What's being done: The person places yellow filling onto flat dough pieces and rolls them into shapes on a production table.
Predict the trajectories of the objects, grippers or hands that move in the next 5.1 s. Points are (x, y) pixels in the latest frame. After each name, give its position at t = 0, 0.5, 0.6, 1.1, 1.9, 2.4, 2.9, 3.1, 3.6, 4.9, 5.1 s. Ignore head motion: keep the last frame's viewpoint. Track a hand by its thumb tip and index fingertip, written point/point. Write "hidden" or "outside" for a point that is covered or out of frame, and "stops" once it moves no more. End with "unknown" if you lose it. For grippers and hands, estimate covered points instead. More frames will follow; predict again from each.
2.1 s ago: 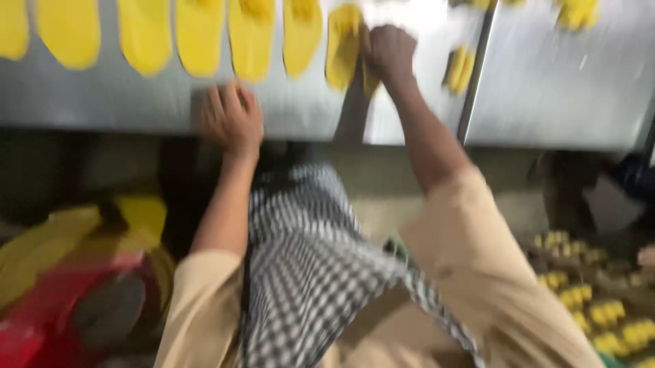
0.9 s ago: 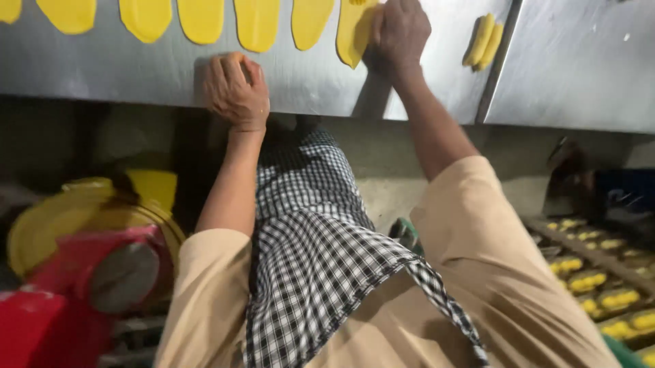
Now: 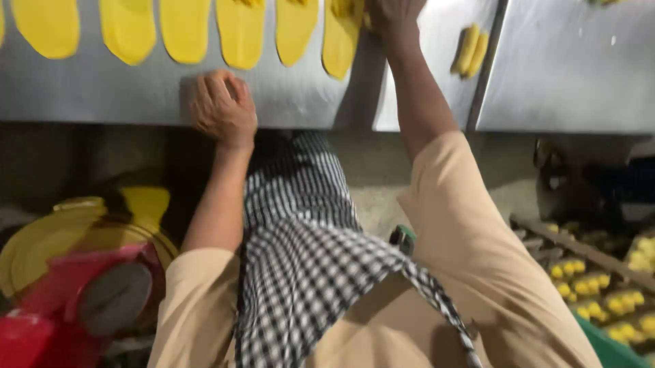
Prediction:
yellow filled dough piece: hidden (430, 69) (454, 58) (542, 56) stops
yellow filled dough piece: (342, 36) (342, 36) (342, 36) (342, 36) (378, 66) (392, 68) (405, 74) (399, 70) (413, 57) (417, 74) (418, 77)
left hand: (231, 74)/(228, 79) (249, 79)/(245, 82) (250, 83)/(246, 86) (365, 16)/outside (397, 45)/(396, 18) (406, 50)/(403, 54) (362, 63)/(350, 70) (267, 66)/(259, 84) (252, 54)/(251, 84) (260, 57)/(257, 82) (258, 60)/(255, 85)
right hand: (373, 19)/outside (412, 83)/(430, 70) (449, 66)/(464, 59) (392, 35)/(392, 20) (411, 45)/(421, 24) (413, 66)/(429, 51) (434, 35)/(438, 32) (414, 0)/(421, 4) (419, 13)/(426, 34) (434, 9)/(427, 40) (422, 16)/(422, 41)

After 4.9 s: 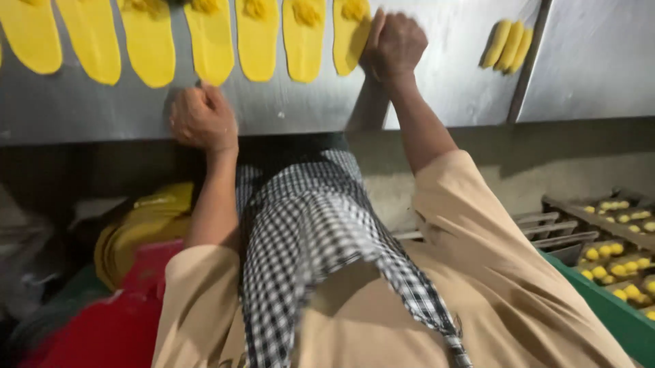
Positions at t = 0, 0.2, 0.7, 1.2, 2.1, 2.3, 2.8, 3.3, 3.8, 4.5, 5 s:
yellow filled dough piece: (379, 80) (378, 84) (378, 107) (377, 131) (497, 55) (503, 38) (497, 56) (510, 53) stops
yellow filled dough piece: (351, 34) (351, 34) (351, 34) (351, 34) (351, 34) (351, 34) (351, 34) (354, 54) (365, 56) (367, 70) (373, 68)
left hand: (208, 86)/(209, 109) (208, 88)/(208, 111) (208, 92)/(209, 113) (207, 90)/(210, 113) (224, 78)/(223, 104) (220, 84)/(222, 113) (318, 39)/(313, 28) (334, 22)/(336, 5) (332, 77)/(338, 60) (348, 53)/(350, 60) (254, 81)/(246, 94)
right hand: (379, 18)/(380, 47) (373, 24)/(380, 47) (375, 34)/(380, 46) (349, 149)/(375, 119) (481, 64)/(491, 61) (482, 49)/(495, 48) (471, 83)/(491, 60) (350, 25)/(354, 10) (372, 72)/(368, 54) (363, 81)/(364, 67) (354, 4)/(365, 15)

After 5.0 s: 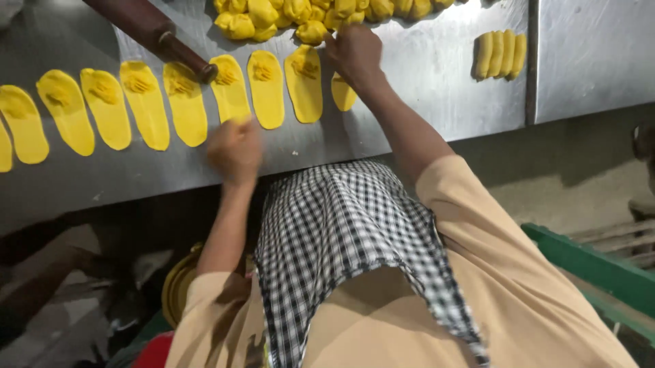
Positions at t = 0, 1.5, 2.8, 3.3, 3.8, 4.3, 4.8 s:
yellow filled dough piece: (343, 92) (345, 86) hidden hidden (356, 109) (499, 23) (471, 32)
left hand: (247, 120)/(241, 132) (209, 132)/(208, 150) (206, 124)/(206, 143) (213, 126)/(212, 143) (227, 123)/(226, 138) (225, 118)/(229, 139) (267, 54)/(264, 39)
right hand: (326, 35)/(340, 42) (335, 25)/(343, 47) (329, 78)/(349, 54) (359, 34)/(377, 7) (365, 119)/(367, 98) (499, 26)/(511, 24) (427, 53)/(442, 38)

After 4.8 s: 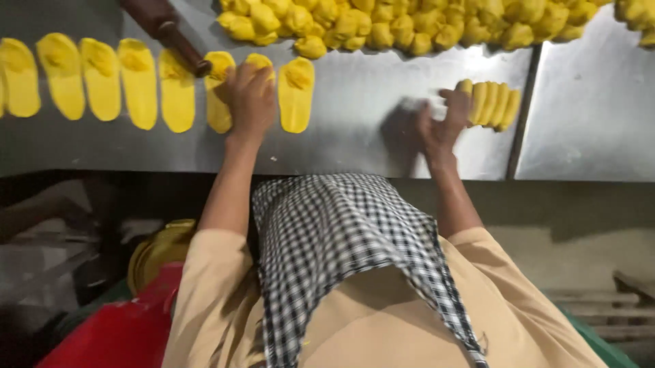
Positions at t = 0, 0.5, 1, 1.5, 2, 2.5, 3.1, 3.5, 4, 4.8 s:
yellow filled dough piece: (465, 94) (465, 78) stops
yellow filled dough piece: (296, 94) (288, 95) (279, 96) (288, 99) (292, 100) (291, 95) (286, 100) (291, 100) (288, 98) (273, 98)
left hand: (272, 83)/(271, 70) (282, 62)/(284, 59) (266, 83)/(259, 61) (286, 82)/(276, 62) (288, 82)/(284, 63) (295, 82)/(284, 82) (136, 116)/(134, 127) (138, 117)/(138, 126) (144, 119)/(144, 131) (142, 113)/(143, 124)
right hand: (422, 106)/(438, 95) (303, 68)/(303, 60) (298, 88)/(300, 75) (294, 78)/(303, 77) (300, 81)/(309, 82) (301, 106)/(289, 88) (273, 36)/(282, 46) (278, 36)/(291, 47) (287, 53)/(298, 65) (275, 48)/(286, 52)

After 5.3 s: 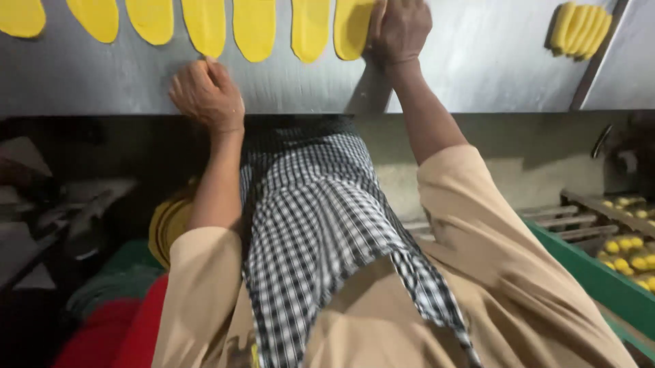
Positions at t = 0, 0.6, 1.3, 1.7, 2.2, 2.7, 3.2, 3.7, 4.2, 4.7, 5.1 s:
yellow filled dough piece: hidden hidden hidden (416, 102) (552, 66) (586, 40) (579, 43) stops
yellow filled dough piece: (352, 28) (352, 28) (352, 28) (352, 28) (352, 28) (352, 28) (358, 46) (370, 53) (374, 59) (377, 52) (374, 60)
left hand: (213, 66)/(211, 81) (214, 69)/(214, 86) (220, 60)/(217, 75) (241, 61)/(235, 71) (339, 1)/outside outside outside (371, 48)/(378, 27) (377, 37)/(374, 35) (358, 69)/(333, 76) (204, 69)/(198, 89)
right hand: (380, 9)/(386, 24) (373, 47)/(390, 34) outside (424, 118)/(428, 96) (540, 75)/(534, 61) (562, 50)/(587, 42) (386, 2)/outside (407, 54)/(402, 47) (397, 53)/(409, 44) (401, 16)/(410, 9) outside

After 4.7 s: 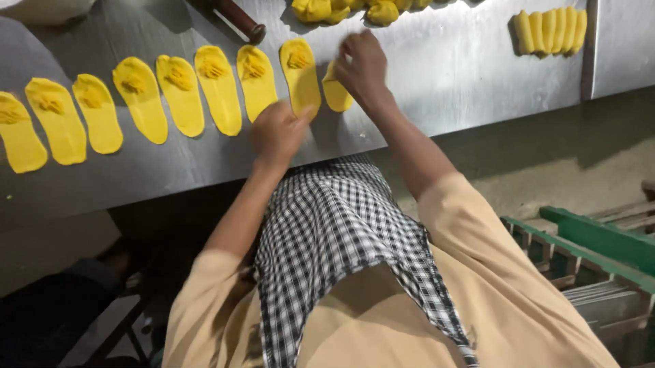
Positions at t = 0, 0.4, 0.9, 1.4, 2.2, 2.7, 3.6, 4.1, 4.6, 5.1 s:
yellow filled dough piece: (336, 89) (332, 96) (332, 103) (337, 97) hidden hidden hidden (372, 96) (530, 25) (458, 62)
yellow filled dough piece: (301, 78) (301, 78) (301, 78) (301, 78) (301, 78) (301, 78) (301, 78) (301, 78) (301, 78) (230, 96)
left hand: (309, 112)/(288, 124) (188, 143)/(187, 158) (191, 142)/(193, 158) (193, 141)/(195, 154) (195, 133)/(196, 148) (198, 135)/(199, 150) (199, 132)/(198, 145) (211, 127)/(213, 141) (183, 155)/(185, 167) (214, 67)/(216, 49)
right hand: (340, 58)/(347, 51) (319, 18)/(327, 27) (311, 23)/(325, 37) (320, 32)/(333, 51) (324, 54)/(334, 63) (330, 56)/(340, 68) (334, 38)/(344, 9) (380, 106)/(379, 82) (520, 42)/(528, 33) (246, 57)/(238, 40)

